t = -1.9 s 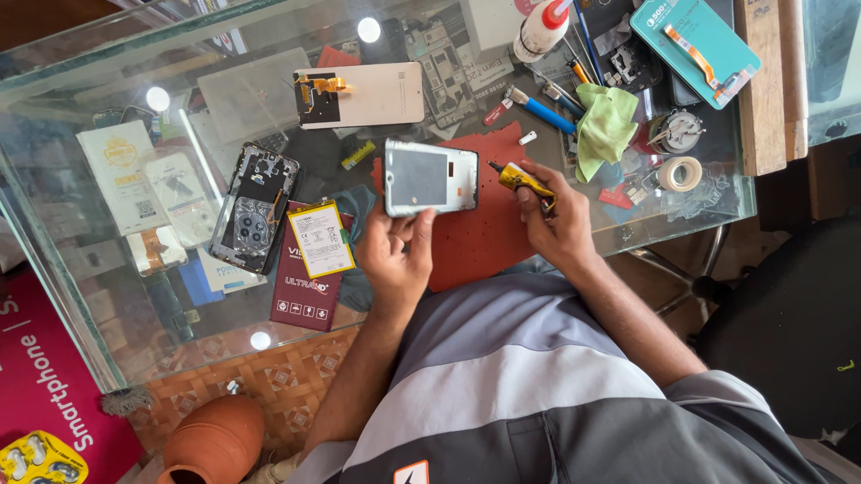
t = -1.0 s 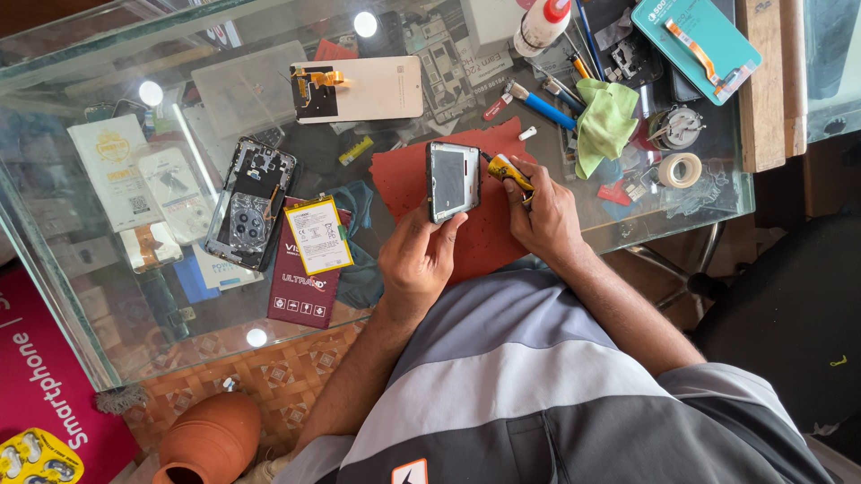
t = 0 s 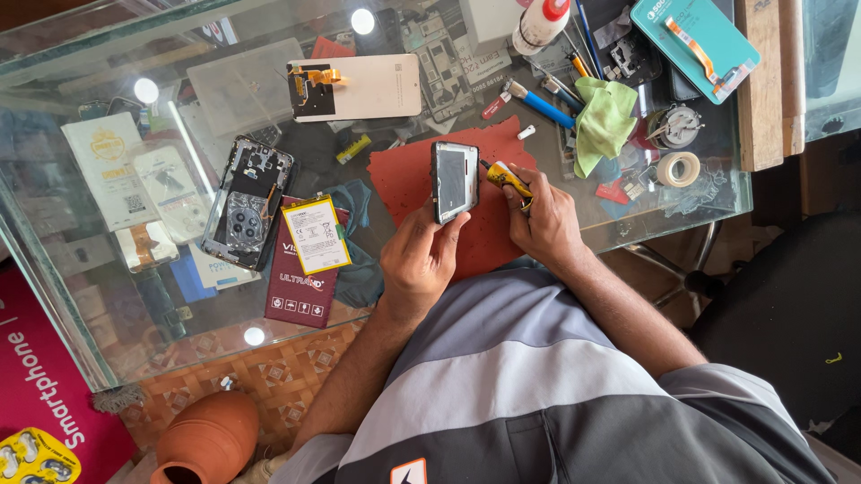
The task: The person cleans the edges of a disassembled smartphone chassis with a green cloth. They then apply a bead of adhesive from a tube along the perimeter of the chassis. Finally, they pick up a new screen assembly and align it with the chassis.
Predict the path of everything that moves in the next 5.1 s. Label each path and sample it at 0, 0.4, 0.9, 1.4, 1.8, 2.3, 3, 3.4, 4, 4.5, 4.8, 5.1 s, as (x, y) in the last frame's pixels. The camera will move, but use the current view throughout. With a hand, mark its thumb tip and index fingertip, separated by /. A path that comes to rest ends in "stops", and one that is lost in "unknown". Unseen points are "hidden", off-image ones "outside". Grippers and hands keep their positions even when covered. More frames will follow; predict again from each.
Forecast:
smartphone chassis frame: (455, 180) (454, 180) (455, 180) (455, 179) (457, 180) (456, 179) (456, 179) (427, 178) (412, 186) (413, 182) (414, 202) (421, 203)
yellow adhesive tube: (510, 181) (510, 185) (510, 191) (511, 197) (511, 202) (512, 209) (514, 219) (565, 206) (517, 235) (547, 215) (546, 217) (551, 212)
left hand: (464, 216)/(450, 200) (464, 214)/(450, 198) (464, 214)/(450, 198) (464, 214)/(449, 200) (465, 214)/(450, 200) (464, 215)/(451, 199) (464, 215)/(450, 199) (428, 209)/(358, 174) (384, 219)/(314, 193) (300, 195)/(346, 187) (303, 183)/(378, 176) (297, 194)/(386, 184)
right hand: (508, 190)/(515, 172) (510, 193)/(516, 176) (510, 199)/(516, 182) (511, 206)/(517, 188) (511, 211)/(517, 194) (512, 218)/(517, 200) (515, 228)/(517, 209) (561, 213)/(548, 204) (520, 236)/(504, 236) (554, 217)/(534, 217) (557, 218)/(536, 218) (562, 211)/(538, 213)

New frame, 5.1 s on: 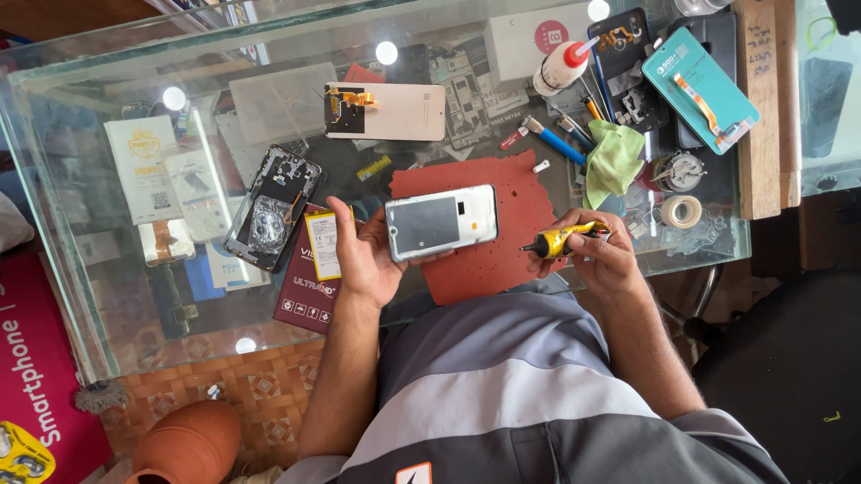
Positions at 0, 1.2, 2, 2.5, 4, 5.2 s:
smartphone chassis frame: (441, 222) (455, 215) (471, 218) stops
yellow adhesive tube: (565, 239) (535, 200) (503, 177) (503, 178) (505, 190) (506, 204)
left hand: (326, 203)/(409, 201) (430, 201)/(437, 203) (463, 200)/(454, 159) stops
right hand: (576, 240)/(553, 240) (536, 200)/(526, 182) (500, 182)/(507, 165) (498, 184)/(508, 169) (501, 197)/(510, 185) (503, 213)/(510, 200)

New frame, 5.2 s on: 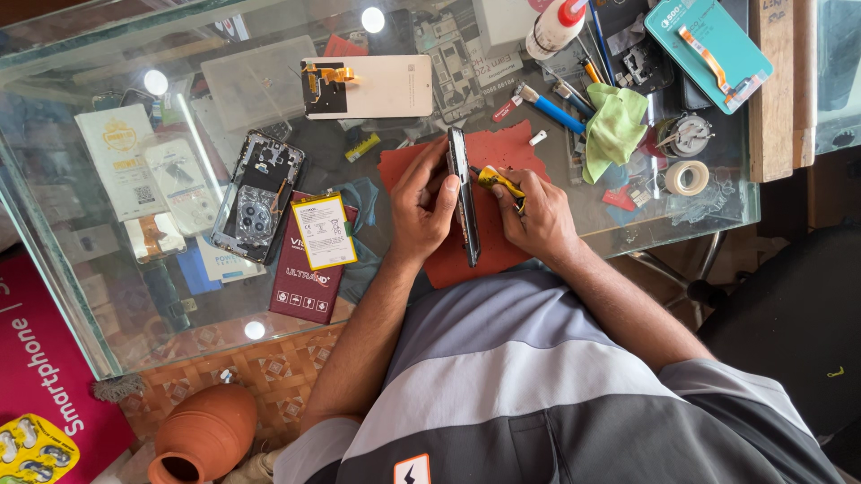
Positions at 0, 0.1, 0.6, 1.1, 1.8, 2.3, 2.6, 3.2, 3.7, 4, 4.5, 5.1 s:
yellow adhesive tube: (500, 181) (501, 183) (503, 193) (505, 201) (509, 214) (509, 223) (511, 228) (513, 237) (513, 243) (515, 248) (517, 253) (518, 232)
right hand: (498, 191)/(505, 177) (498, 192)/(506, 179) (500, 200)/(508, 187) (502, 207)/(508, 194) (508, 219)/(513, 207) (509, 229)/(514, 217) (509, 234)/(514, 221) (511, 243)/(520, 233) (511, 248)/(518, 237) (514, 253)/(518, 240) (517, 259)/(517, 245) (514, 237)/(519, 224)

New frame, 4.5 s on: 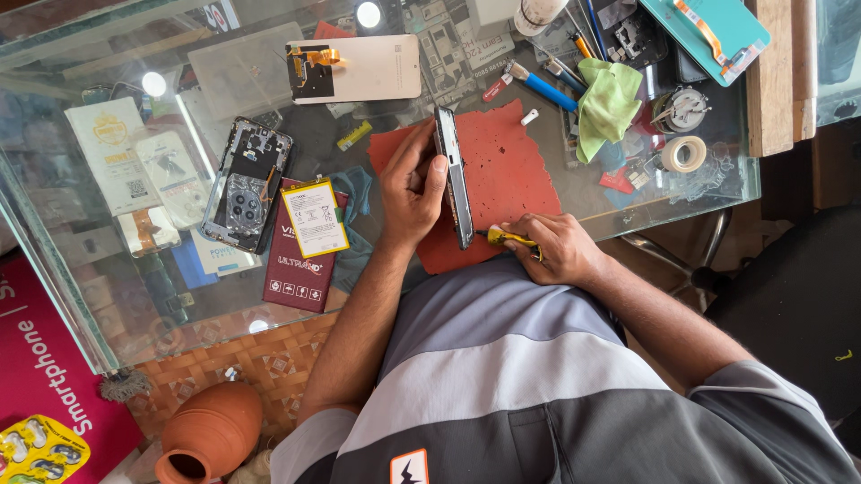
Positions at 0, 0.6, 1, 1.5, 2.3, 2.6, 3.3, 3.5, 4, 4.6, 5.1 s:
smartphone chassis frame: (455, 177) (455, 179) (456, 179) (454, 179) (415, 143) stops
yellow adhesive tube: (511, 239) (511, 219) (511, 221) (509, 218) (539, 206) (507, 206) stops
left hand: (441, 158)/(433, 120) (440, 160)/(433, 123) (441, 159)/(435, 122) (441, 159)/(434, 123) (384, 164)/(391, 151) (385, 168)/(391, 156) (388, 171)/(394, 164) stops
right hand: (512, 245)/(511, 232) (508, 224)/(512, 210) (505, 226)/(510, 212) (505, 225)/(509, 211) (529, 208)/(533, 194) (502, 210)/(506, 195) (500, 210)/(505, 196) (500, 209)/(505, 197) (500, 208)/(507, 197) stops

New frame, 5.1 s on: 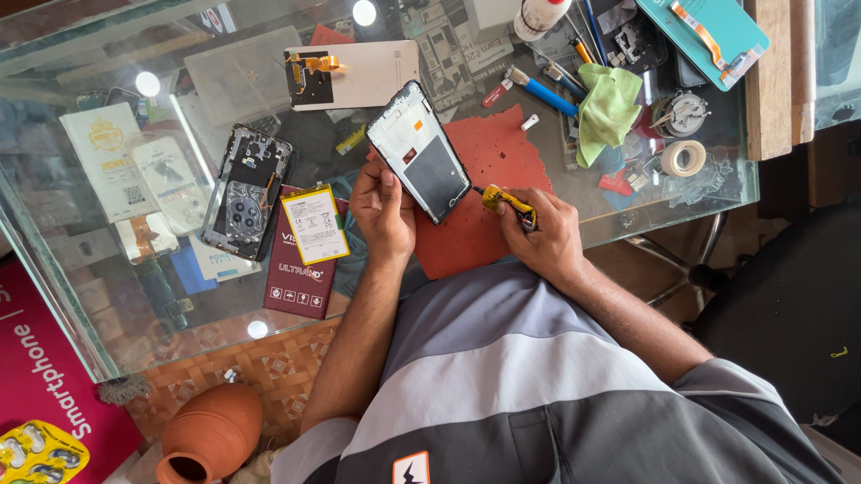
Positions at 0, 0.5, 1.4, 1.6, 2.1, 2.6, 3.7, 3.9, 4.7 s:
smartphone chassis frame: (418, 151) (418, 150) (418, 151) (418, 150) (415, 158) (423, 176) (421, 193) (433, 195) (430, 191)
yellow adhesive tube: (509, 202) (508, 201) (507, 205) (508, 206) (540, 195) (556, 178) (550, 145) (538, 159) (459, 212)
left hand: (388, 174)/(396, 166) (389, 173)/(395, 162) (388, 174)/(395, 164) (389, 172)/(396, 161) (382, 171)/(388, 163) (382, 152)/(401, 152) (311, 204)/(361, 176) (333, 205)/(368, 176) (477, 222)/(479, 185)
right hand: (503, 204)/(510, 195) (502, 203)/(508, 193) (502, 206)/(509, 196) (502, 208)/(510, 198) (534, 198)/(535, 184) (549, 184)/(550, 165) (554, 152)/(554, 141) (541, 155)/(541, 147) (486, 220)/(479, 200)

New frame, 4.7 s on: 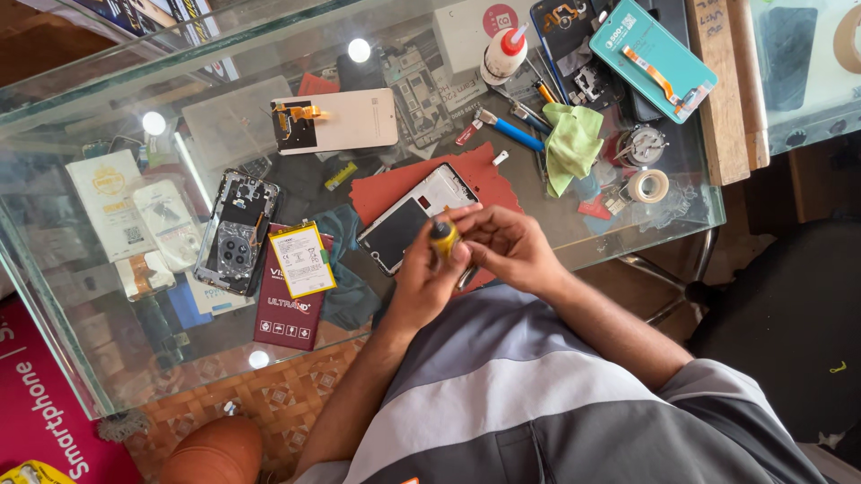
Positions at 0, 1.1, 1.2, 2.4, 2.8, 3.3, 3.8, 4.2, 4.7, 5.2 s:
yellow adhesive tube: (444, 239) (446, 268) (446, 268) (500, 192) (545, 117) stops
small white tube cap: (500, 157) (478, 252) (477, 253) hidden hidden hidden hidden hidden hidden hidden
left hand: (461, 248)/(462, 214) (472, 253)/(447, 257) (472, 254)/(449, 258) (459, 268)/(381, 200) (302, 263)/(283, 261) (348, 248)/(317, 248) (254, 279)/(237, 282) (338, 267)/(278, 258) (352, 252)/(302, 233) (383, 251)/(357, 231)
right hand: (472, 245)/(465, 227) (479, 256)/(478, 241) (478, 258)/(476, 242) (508, 198)/(512, 181) (556, 139)/(575, 122) (512, 162)/(521, 133) (454, 183)/(444, 176) (501, 202)/(493, 203) (558, 174)/(551, 168) (653, 107)/(710, 54)

